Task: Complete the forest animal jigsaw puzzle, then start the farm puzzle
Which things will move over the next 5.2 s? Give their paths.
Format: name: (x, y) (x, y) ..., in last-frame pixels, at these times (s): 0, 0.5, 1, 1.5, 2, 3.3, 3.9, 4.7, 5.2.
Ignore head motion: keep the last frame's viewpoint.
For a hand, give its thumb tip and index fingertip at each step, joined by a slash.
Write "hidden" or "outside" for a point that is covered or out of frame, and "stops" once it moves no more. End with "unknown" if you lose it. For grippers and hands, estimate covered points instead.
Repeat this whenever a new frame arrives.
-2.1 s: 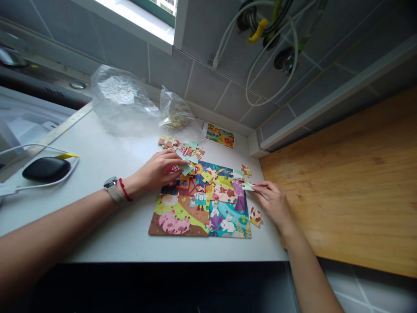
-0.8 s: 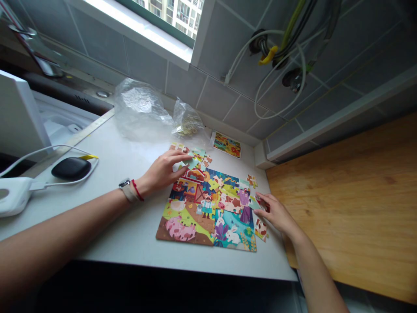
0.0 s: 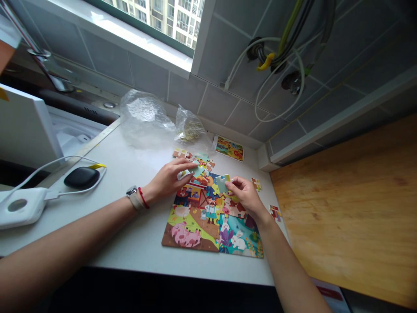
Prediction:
teal puzzle piece: (198, 170) (201, 173) (202, 165) (205, 176) (204, 175) (198, 181) (199, 181) hidden hidden
pale green sky puzzle piece: (222, 183) (234, 183) hidden hidden hidden (224, 201) (224, 183) (214, 175) (210, 174)
yellow-green sheep puzzle piece: (220, 187) (220, 187) (220, 186) (221, 187) (224, 186) (206, 174) (206, 174) (196, 172) (198, 173)
left hand: (192, 173)/(198, 167) (193, 177)/(201, 171) (191, 171)/(199, 162) (194, 181)/(202, 174) (192, 177)/(199, 177) (187, 176)/(195, 182) (191, 180)/(201, 180) (193, 178)/(191, 179) (195, 186)/(201, 179)
right hand: (224, 182)/(230, 186) (232, 179)/(232, 178) (218, 189)/(220, 182) (221, 186)/(223, 189) (218, 188)/(221, 176) (220, 186)/(218, 186) (225, 183)/(225, 177) (219, 176)/(218, 173) (212, 185)/(207, 179)

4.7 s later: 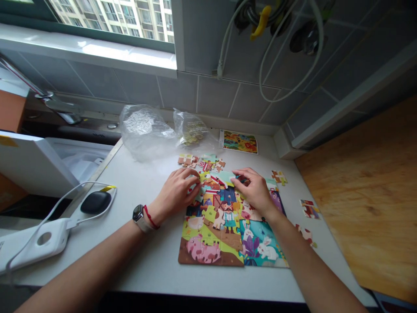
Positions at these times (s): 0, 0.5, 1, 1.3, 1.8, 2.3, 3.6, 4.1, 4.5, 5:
yellow-green sheep puzzle piece: (204, 177) (206, 178) (206, 178) (205, 178) (202, 177) (207, 174) (262, 164) (278, 190) (274, 197) (273, 196)
left hand: (202, 184)/(201, 186) (206, 192)/(212, 184) (206, 192)/(211, 184) (205, 191)/(211, 184) (200, 181)/(202, 172) (198, 177)/(203, 175) (202, 183)/(205, 185) (205, 186)/(207, 189) stops
right hand: (231, 177)/(230, 173) (226, 188)/(219, 182) (227, 189)/(221, 184) (228, 188)/(221, 183) (229, 188)/(221, 181) (235, 182)/(229, 179) (270, 168)/(272, 157) (283, 194)/(282, 182) (278, 201)/(279, 193) (275, 199)/(276, 190)

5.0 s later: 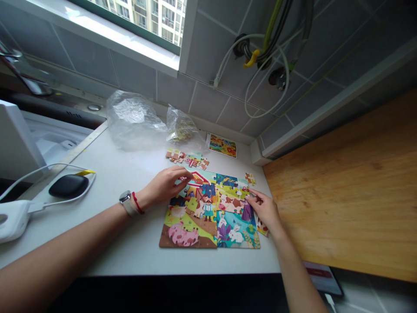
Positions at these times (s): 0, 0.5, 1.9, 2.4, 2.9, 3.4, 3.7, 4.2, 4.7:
yellow-green sheep puzzle piece: (244, 193) (239, 190) stops
left hand: (190, 179)/(192, 181) (190, 180)/(192, 182) (189, 182)/(193, 183) (190, 182)/(193, 184) (190, 182)/(193, 183) (190, 182)/(193, 184) (190, 181)/(192, 183) (188, 177)/(192, 178) (183, 174)/(192, 173)
right hand: (246, 195)/(247, 189) (240, 197)/(237, 191) (243, 200)/(239, 191) (242, 199)/(238, 191) (241, 198)/(240, 191) (241, 199)/(238, 191) (242, 185)/(239, 185) (242, 177)/(239, 175) (245, 177)/(242, 176)

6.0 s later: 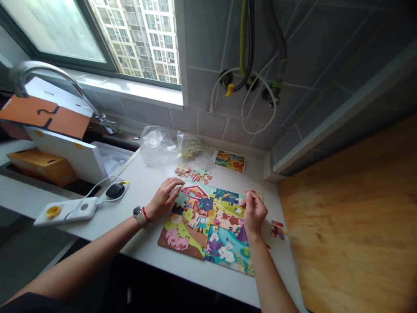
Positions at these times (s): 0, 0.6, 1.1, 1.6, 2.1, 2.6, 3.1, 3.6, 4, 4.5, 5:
red and white barn puzzle piece: (196, 177) (196, 177) (196, 176) (198, 175) (201, 189) (204, 200) (204, 206) (205, 202) stops
left hand: (180, 187)/(185, 186) (188, 197)/(191, 192) (197, 178)/(199, 175) (198, 178)/(200, 172) (205, 184)/(204, 182) (207, 196)/(209, 198) (207, 203)/(208, 203) (204, 204)/(207, 205) (205, 209)/(203, 211) (203, 197)/(208, 196) (203, 193)/(207, 194)
right hand: (248, 191)/(244, 190) (246, 192)/(243, 196) (249, 189)/(245, 189) (250, 189)/(245, 189) (246, 190)/(242, 190) (240, 191)/(238, 191) (235, 192)/(234, 192) (232, 192)/(231, 193) (219, 202)/(215, 200) (216, 205)/(212, 207) (216, 205)/(213, 207)

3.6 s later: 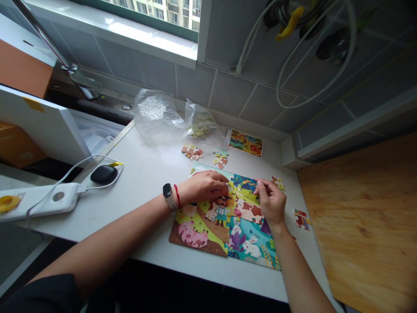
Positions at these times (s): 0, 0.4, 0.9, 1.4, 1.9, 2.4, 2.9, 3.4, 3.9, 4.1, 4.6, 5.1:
teal puzzle piece: hidden hidden hidden hidden hidden (195, 187) (192, 186) (190, 185) (187, 184) (193, 180) (199, 182) (193, 171)
left hand: (225, 193)/(228, 195) (227, 200)/(222, 202) (223, 185)/(229, 184) (224, 181)/(228, 181) (199, 146)/(209, 158) (197, 141)/(207, 157) (212, 168)/(212, 174) (193, 192)/(201, 185) (195, 192)/(193, 186) (194, 182)/(197, 177) (196, 183)/(196, 190) (193, 165)/(189, 167)
right hand: (258, 180)/(254, 181) (243, 192)/(237, 189) (238, 195)/(232, 196) (238, 195)/(233, 197) (245, 192)/(240, 195) (210, 219)/(210, 198) (211, 211)/(216, 207) (211, 213)/(207, 197) (211, 211)/(208, 193) (212, 209)/(207, 195) (213, 206)/(208, 192) (212, 204)/(209, 194)

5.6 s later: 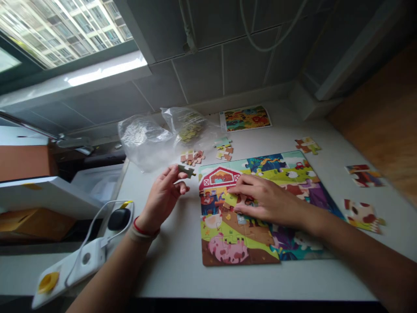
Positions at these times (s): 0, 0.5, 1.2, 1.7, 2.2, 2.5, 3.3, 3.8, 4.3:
teal puzzle piece: (186, 171) (188, 164) (192, 169) (197, 172) (195, 172) (193, 170) (200, 186) (194, 183) (206, 188)
brown and purple puzzle piece: (365, 176) (365, 176) (352, 172) (344, 162) (243, 195) (200, 211) (205, 202) (201, 199) (203, 206)
left hand: (180, 166)/(178, 170) (190, 171)/(188, 171) (192, 178)/(191, 160) (194, 178)/(197, 169) (194, 176)/(195, 170) (191, 175)/(193, 169) (195, 184)/(203, 183) (189, 178)/(196, 178) (200, 191)/(205, 184)
right hand: (235, 206)/(226, 196) (235, 202)/(229, 193) (341, 180)/(337, 177) (328, 171)/(327, 160) (254, 201)/(243, 187) (210, 217)/(195, 212) (215, 212)/(203, 208) (213, 207)/(207, 203) (215, 195)/(213, 185)

